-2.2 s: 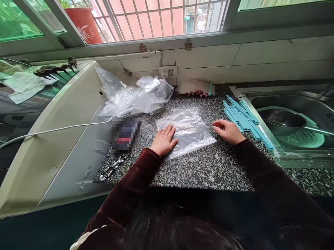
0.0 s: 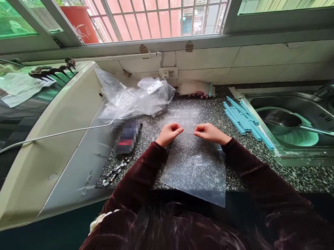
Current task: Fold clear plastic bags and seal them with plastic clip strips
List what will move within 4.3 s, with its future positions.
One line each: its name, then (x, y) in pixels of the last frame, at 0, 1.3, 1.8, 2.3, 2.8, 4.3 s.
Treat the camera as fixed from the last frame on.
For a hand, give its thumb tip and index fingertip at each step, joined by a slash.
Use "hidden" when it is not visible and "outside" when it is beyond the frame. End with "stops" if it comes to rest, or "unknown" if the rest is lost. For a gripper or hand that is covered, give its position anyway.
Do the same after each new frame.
clear plastic bag: (195, 164) (192, 163) (192, 163) (191, 162) (189, 162) (183, 158)
left hand: (185, 129)/(181, 132) (187, 131)/(183, 133) (186, 132)/(185, 126) (183, 132)/(182, 133) (187, 134)/(186, 137) (184, 131)/(183, 134)

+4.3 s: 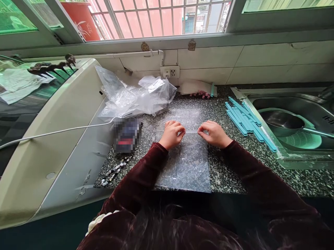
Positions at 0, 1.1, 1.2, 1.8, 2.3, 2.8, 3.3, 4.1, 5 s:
clear plastic bag: (184, 159) (184, 156) (184, 156) (185, 141) (188, 135) (187, 126) (191, 125) (190, 135) (190, 136)
left hand: (185, 131)/(184, 134) (181, 130)/(181, 133) (181, 130)/(181, 133) (168, 121)/(168, 123) (167, 121)/(166, 123) (166, 117)/(165, 119) (170, 124)/(167, 122) (168, 123)/(169, 122) (173, 123)/(173, 120)
right hand: (198, 132)/(199, 134) (202, 127)/(203, 130) (202, 127)/(203, 130) (204, 133)/(209, 137) (211, 128)/(215, 130) (207, 132)/(210, 133) (210, 129)/(212, 130) (212, 127)/(214, 125) (208, 128)/(209, 129)

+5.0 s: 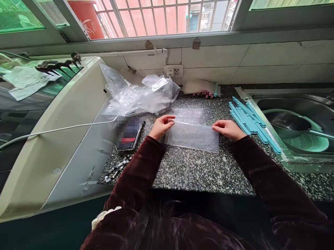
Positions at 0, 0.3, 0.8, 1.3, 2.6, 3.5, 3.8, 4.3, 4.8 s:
clear plastic bag: (192, 136) (192, 139) (201, 164) (202, 161) (186, 149) (196, 163) (195, 156) (190, 161) (189, 157)
left hand: (176, 123)/(176, 119) (176, 123)/(174, 120) (190, 137)/(189, 135) (191, 134)/(188, 136) (175, 122)/(172, 125) (189, 131)/(184, 134) (184, 127)/(178, 132) (187, 130)/(181, 132) (186, 127)/(178, 131)
right hand: (211, 128)/(212, 129) (212, 131)/(214, 133) (197, 143)/(198, 145) (197, 141)/(199, 145) (205, 154)/(208, 155) (194, 136)/(196, 139) (198, 131)/(200, 134) (198, 131)/(201, 134) (200, 129)/(202, 132)

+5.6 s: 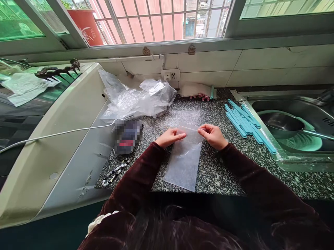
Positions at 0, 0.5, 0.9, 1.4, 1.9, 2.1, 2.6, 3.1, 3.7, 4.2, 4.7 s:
clear plastic bag: (184, 157) (182, 153) (183, 151) (181, 151) (178, 151) (178, 150) (178, 152) (181, 153) stops
teal plastic clip strip: hidden hidden hidden hidden hidden (223, 120) (193, 127) (187, 132) (189, 128) stops
left hand: (188, 135)/(187, 137) (187, 133)/(185, 136) (186, 132)/(183, 136) (184, 131)/(184, 133) (180, 132)/(182, 133) (179, 132)/(181, 133) (180, 132)/(182, 132) (185, 131)/(182, 137) (184, 134)/(185, 132) (178, 121)/(183, 131) (178, 122)/(183, 132)
right hand: (196, 130)/(199, 132) (202, 126)/(203, 128) (232, 124)/(239, 129) (232, 130)/(243, 133) (231, 130)/(239, 133) (224, 126)/(230, 130) (201, 131)/(202, 131) (197, 135)/(197, 134) (199, 132)/(197, 130) stops

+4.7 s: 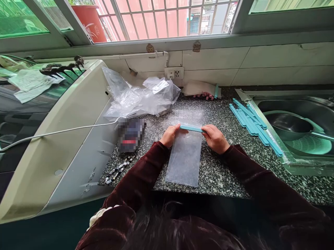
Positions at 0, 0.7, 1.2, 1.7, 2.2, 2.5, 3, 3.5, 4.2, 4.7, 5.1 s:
clear plastic bag: (185, 155) (186, 153) (185, 152) (183, 151) (179, 148) (178, 148) (176, 149) (178, 151) (182, 149) (186, 153) (184, 151)
teal plastic clip strip: (192, 128) (193, 128) (196, 127) (207, 126) (210, 123) (211, 122) (210, 124) (213, 129) (220, 124) (211, 129) (209, 131)
left hand: (182, 122)/(186, 131) (181, 121)/(186, 131) (180, 123)/(183, 133) (180, 121)/(180, 130) (176, 117)/(174, 126) (174, 117)/(173, 125) (175, 118)/(172, 127) (178, 120)/(173, 129) (182, 127)/(179, 129) (188, 133)/(185, 134) (187, 129)/(182, 133)
right hand: (203, 132)/(198, 131) (203, 132)/(200, 130) (206, 130)/(204, 127) (214, 125)/(213, 123) (219, 120)/(220, 119) (221, 121)/(222, 119) (219, 122)/(220, 120) (208, 131)/(209, 125) (213, 124)/(215, 123) (206, 128)/(208, 129) (204, 131)/(206, 131)

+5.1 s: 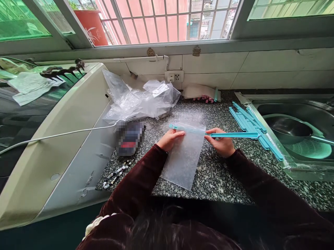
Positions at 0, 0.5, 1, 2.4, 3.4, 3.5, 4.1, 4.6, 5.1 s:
clear plastic bag: (184, 155) (184, 155) (186, 154) (187, 156) (187, 155) (187, 155) (187, 162) (190, 162) (193, 152)
teal plastic clip strip: (209, 135) (207, 136) (207, 132) (191, 129) (190, 130) (190, 131) (193, 137) (195, 137) (202, 129)
left hand: (187, 133)/(182, 136) (185, 132)/(180, 135) (184, 131)/(181, 133) (187, 134)/(183, 138) (182, 126)/(177, 135) (183, 126)/(177, 135) (190, 136)/(187, 135) (189, 135)/(186, 137) (192, 143)/(184, 149)
right hand: (204, 135)/(206, 134) (202, 137)/(204, 136) (207, 134)/(208, 133) (206, 136)/(200, 130) (207, 135)/(199, 132) (206, 136)/(199, 131) (201, 140)/(202, 140) (201, 141)/(203, 140) (207, 132)/(210, 133)

